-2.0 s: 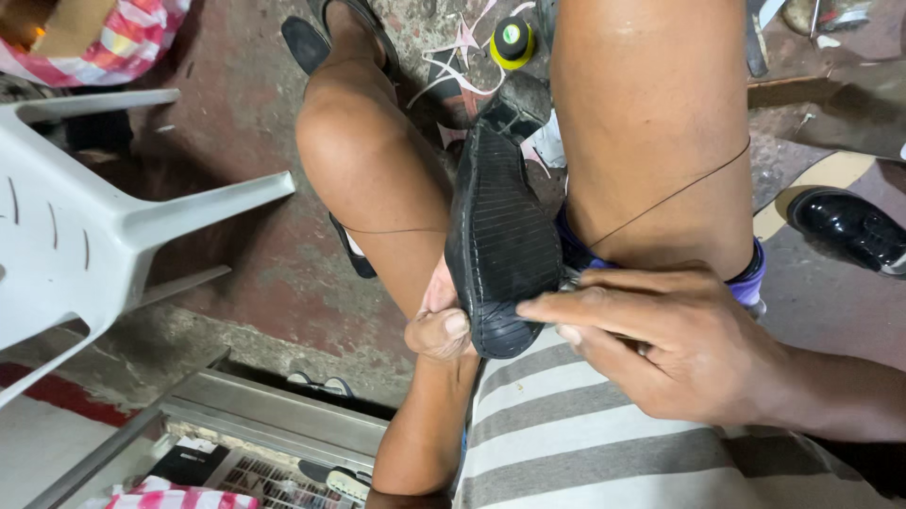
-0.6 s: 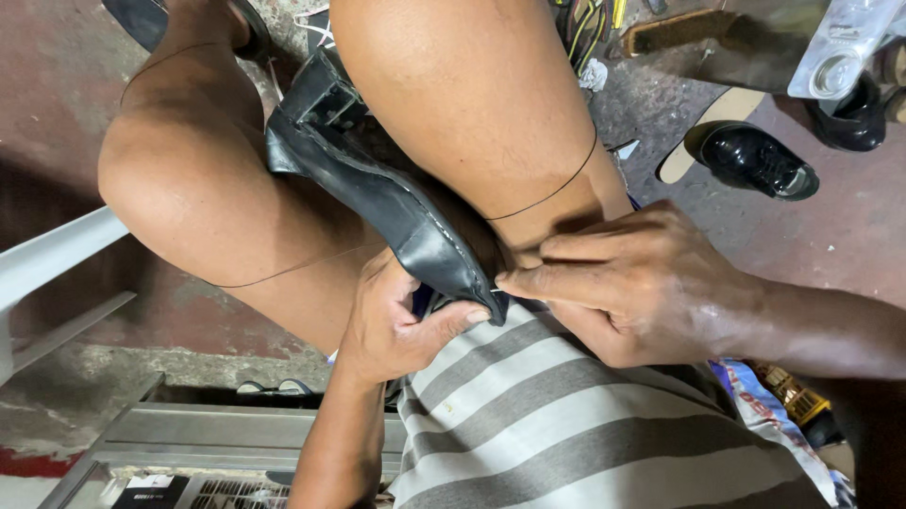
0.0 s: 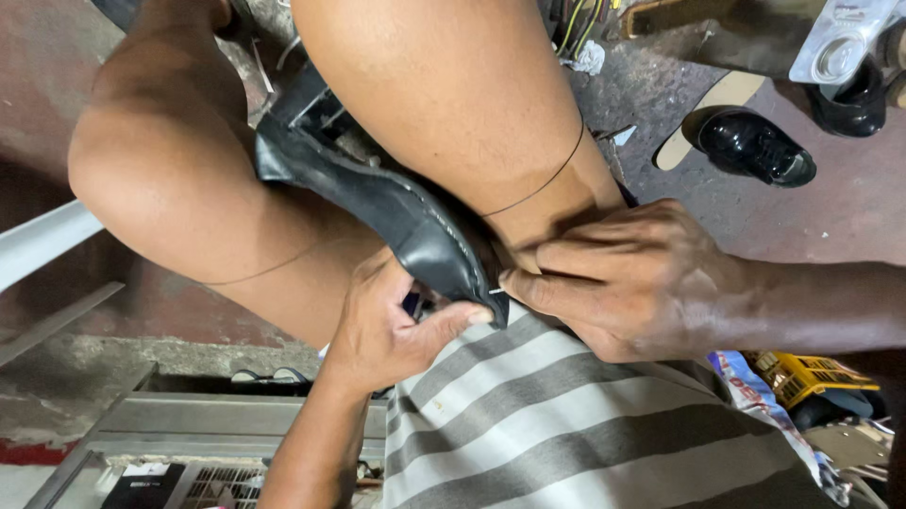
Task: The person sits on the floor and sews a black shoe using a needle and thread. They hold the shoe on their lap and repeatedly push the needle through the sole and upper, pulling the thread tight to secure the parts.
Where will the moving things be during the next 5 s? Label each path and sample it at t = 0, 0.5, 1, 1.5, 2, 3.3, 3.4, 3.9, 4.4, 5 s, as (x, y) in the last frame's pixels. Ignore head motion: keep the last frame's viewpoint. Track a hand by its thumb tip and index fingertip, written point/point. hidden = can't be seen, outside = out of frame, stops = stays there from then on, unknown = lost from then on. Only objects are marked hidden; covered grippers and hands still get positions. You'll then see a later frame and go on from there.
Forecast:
black heeled shoe: (385, 201) (377, 202) (366, 191) (362, 188) (373, 190) (382, 206) (377, 207) (405, 200) (389, 205) (381, 197)
sewing awl with wooden handle: (524, 293) (540, 296) (549, 278) (515, 273) (525, 278) (605, 270) (603, 252) (633, 229) (568, 266) (534, 264)
black thread: (545, 184) (545, 184) (545, 184) (545, 184) (545, 184) (293, 311) (282, 328) (557, 195) (555, 181) (547, 177)
left hand: (494, 312)/(465, 276) (501, 314)/(470, 273) (509, 301)/(468, 263) (508, 292)/(475, 253) (506, 296)/(475, 270) (167, 332)/(176, 347) (210, 334)/(189, 331) (293, 329)/(307, 314) (444, 260)/(443, 277) (444, 258)/(452, 269)
right hand: (545, 285)/(516, 279) (583, 273)/(529, 279) (548, 279)/(535, 283) (637, 307)/(578, 250) (574, 294)/(531, 271) (563, 271)/(545, 274) (566, 266)/(548, 263) (601, 250)/(572, 246) (597, 262)/(565, 255) (562, 294)/(564, 269)

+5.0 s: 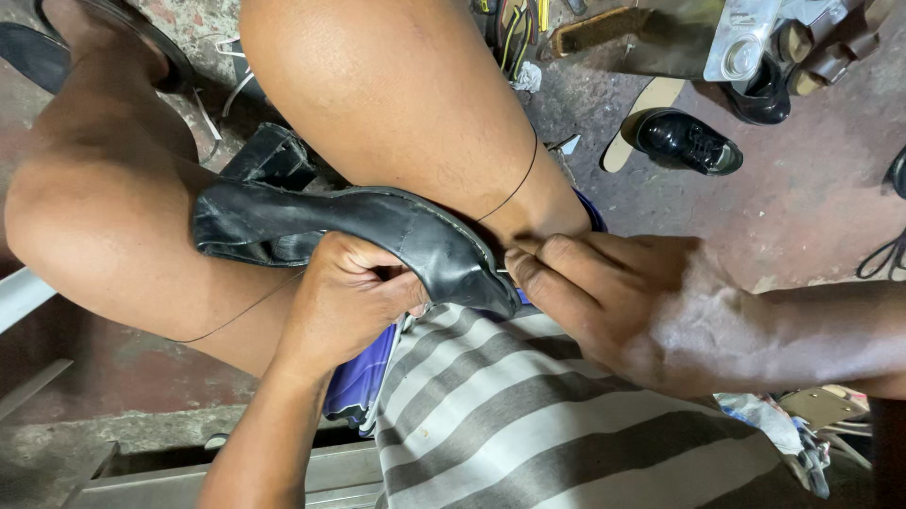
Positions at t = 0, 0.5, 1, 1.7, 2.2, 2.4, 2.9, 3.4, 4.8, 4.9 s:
black heeled shoe: (357, 223) (358, 225) (363, 228) (365, 242) (373, 243) (385, 236) (370, 245) stops
sewing awl with wooden handle: (512, 273) (514, 278) (524, 274) (606, 216) (575, 266) (594, 277) (550, 308) (555, 306) (607, 272) (601, 281)
black thread: (515, 189) (509, 194) (512, 194) (542, 254) (524, 262) (513, 201) (486, 297) (467, 277) (534, 239) (532, 221)
left hand: (425, 276)/(434, 286) (422, 284)/(430, 289) (429, 286)/(425, 294) (373, 297)/(357, 282) (536, 347)/(520, 301) (536, 302)/(531, 278) (460, 324)/(448, 285) (399, 335)/(397, 309) (538, 349)/(529, 247) (537, 358)/(519, 235)
right hand: (543, 298)/(541, 274) (566, 297)/(513, 252) (521, 308)/(554, 264) (588, 249)/(644, 217) (562, 314)/(618, 256) (564, 337)/(552, 288) (498, 315)/(501, 304) (514, 311)/(495, 282) (594, 304)/(590, 304) (545, 320)/(550, 315)

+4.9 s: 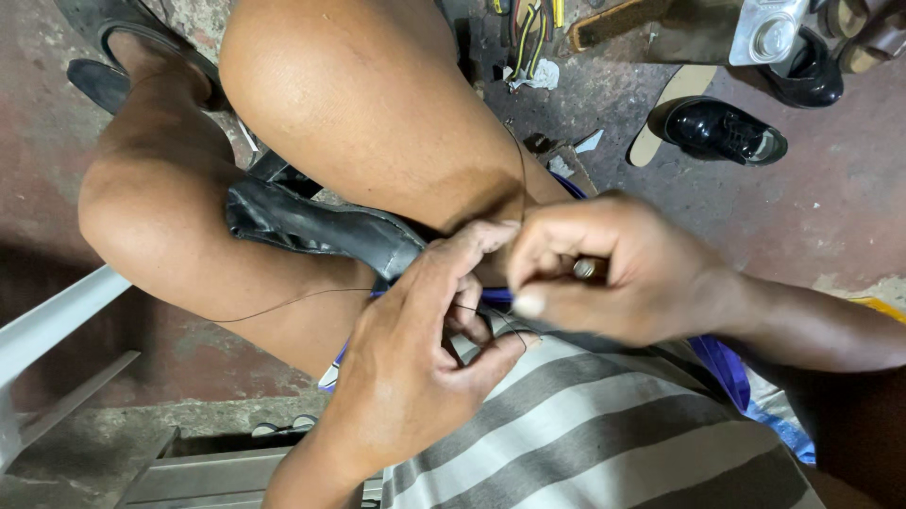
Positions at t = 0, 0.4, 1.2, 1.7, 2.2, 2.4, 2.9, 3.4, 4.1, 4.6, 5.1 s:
black heeled shoe: (347, 236) (347, 236) (347, 236) (365, 233) (366, 236) (362, 241) (395, 260) stops
sewing awl with wooden handle: (583, 267) (579, 276) (569, 295) (539, 279) (541, 276) (541, 289) (576, 280) (572, 291) (549, 287) (596, 282) (548, 239)
black thread: (522, 212) (526, 229) (548, 212) (542, 266) (314, 325) (310, 331) (547, 197) (547, 197) (547, 197) (552, 201) (527, 180)
left hand: (520, 343)/(492, 221) (531, 345)/(486, 201) (457, 328)/(432, 272) (280, 349)/(310, 360) (244, 328)/(216, 381) (248, 336)/(238, 363) (241, 346)/(240, 338) (458, 306)/(450, 297) (452, 306)/(428, 318) (409, 314)/(420, 315) (454, 315)/(434, 317)
right hand: (527, 306)/(534, 302) (691, 54)/(699, 53) (550, 328)/(509, 255) (491, 329)/(488, 246) (501, 317)/(491, 246) (505, 329)/(491, 261) (542, 318)/(531, 248) (536, 337)/(518, 261) (523, 373)/(494, 252) (552, 303)/(568, 300) (544, 240)/(553, 271)

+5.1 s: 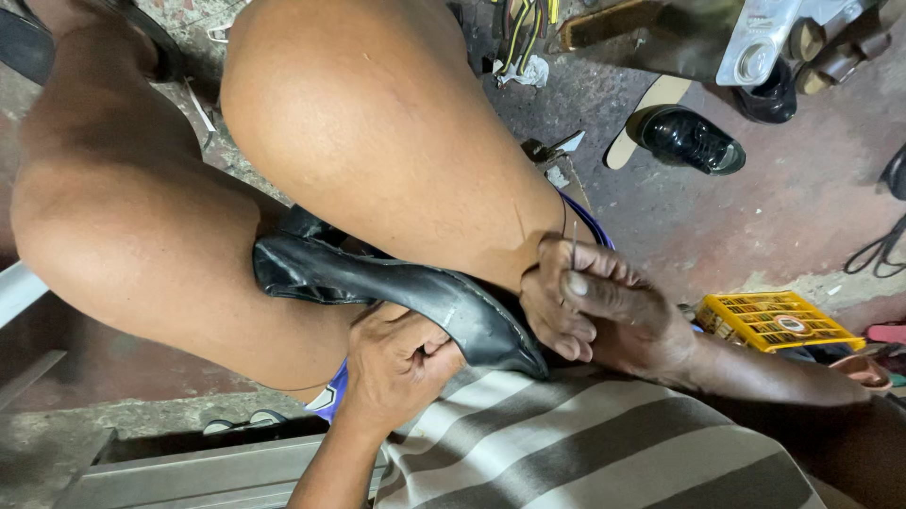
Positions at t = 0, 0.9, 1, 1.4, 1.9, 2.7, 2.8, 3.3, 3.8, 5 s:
black heeled shoe: (399, 287) (390, 294) (388, 324) (413, 367) (416, 342) (395, 311) (392, 310) (383, 317) (378, 295) (390, 281)
sewing awl with wooden handle: (575, 276) (570, 323) (593, 335) (668, 304) (540, 449) (537, 369) (536, 366) (530, 351) (520, 336) (553, 315)
black thread: (563, 219) (569, 245) (556, 248) (552, 254) (552, 254) (552, 254) (552, 254) (552, 254) (552, 254) (543, 233)
left hand: (456, 337)/(436, 342) (488, 344)/(476, 330) (472, 374)/(464, 347) (402, 458)/(423, 380) (436, 438)/(442, 359) (502, 387)/(474, 349) (504, 388)/(475, 350) (508, 385)/(478, 349) (513, 355)/(479, 323) (398, 327)/(402, 313)
right hand: (573, 279)/(575, 308) (583, 287)/(565, 330) (600, 296)/(569, 325) (629, 299)/(595, 278) (566, 439)/(518, 437) (556, 367)/(522, 358) (551, 361)/(516, 354) (581, 359)/(531, 341) (550, 351)/(529, 315) (563, 307)/(544, 313)

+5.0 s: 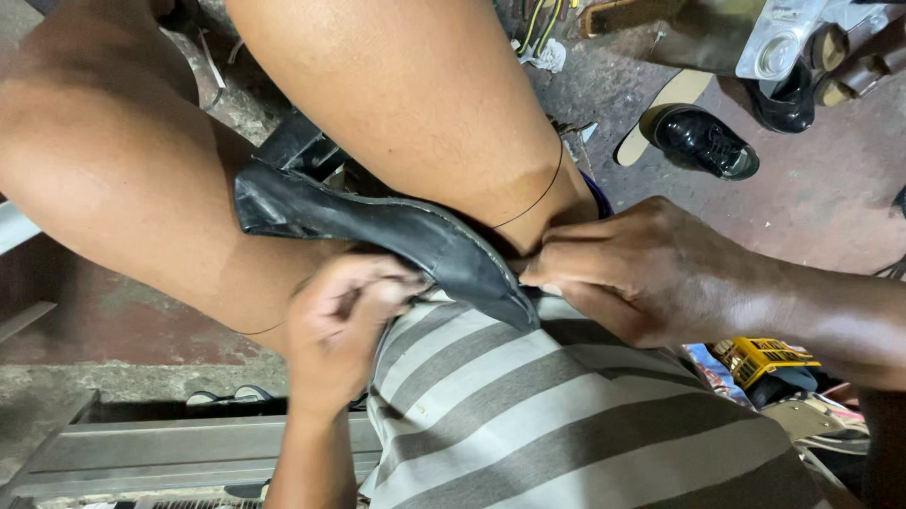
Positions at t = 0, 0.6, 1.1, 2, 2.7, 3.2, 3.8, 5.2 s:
black heeled shoe: (385, 226) (401, 231) (411, 225) (390, 238) (388, 234) (389, 239) (393, 244) (374, 232)
sewing awl with wooden handle: (545, 286) (595, 257) (616, 245) (528, 300) (525, 295) (545, 284) (554, 276) (554, 264)
black thread: (541, 195) (551, 208) (557, 204) (546, 206) (535, 201) (533, 212) (534, 214) (538, 257)
left hand: (389, 287)/(394, 275) (191, 356)/(157, 357) (367, 339)/(361, 330) (444, 301)/(438, 318) (443, 298)/(439, 318) (450, 298)/(449, 313) (454, 320)/(437, 296) (521, 290)/(518, 273)
right hand: (556, 277)/(536, 283) (568, 280)/(550, 271) (588, 275)/(566, 266) (592, 341)/(546, 277) (576, 334)/(535, 287) (546, 306)/(568, 278) (543, 308)/(588, 274) (549, 290)/(598, 256)

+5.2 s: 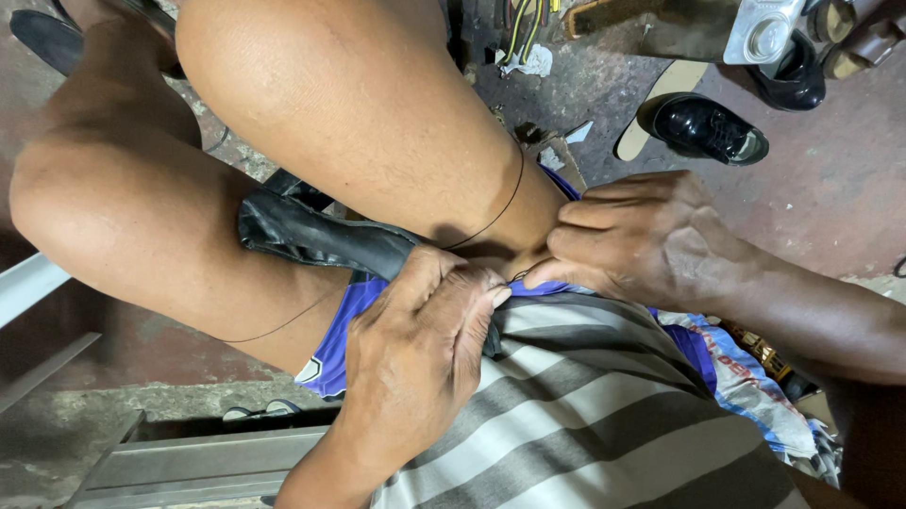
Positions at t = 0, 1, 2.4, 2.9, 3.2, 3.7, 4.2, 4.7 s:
sewing awl with wooden handle: (541, 266) (556, 255) (585, 266) (572, 287) (614, 276) (600, 288) (585, 300) (570, 313)
black thread: (512, 262) (506, 274) (520, 267) (510, 244) (533, 231) (533, 254) (517, 215) (495, 219)
left hand: (495, 294)/(491, 278) (512, 326)/(485, 279) (502, 320)/(496, 295) (468, 337)/(484, 288) (504, 349)/(510, 257) (522, 357)/(496, 232) (518, 355)/(476, 254) (475, 340)/(425, 287)
right hand: (537, 291)/(586, 254) (533, 285)/(555, 268) (568, 280)/(580, 283) (538, 319)/(542, 318) (585, 300)/(586, 315) (563, 232)/(560, 223) (676, 225)/(616, 191) (550, 334)/(511, 270)

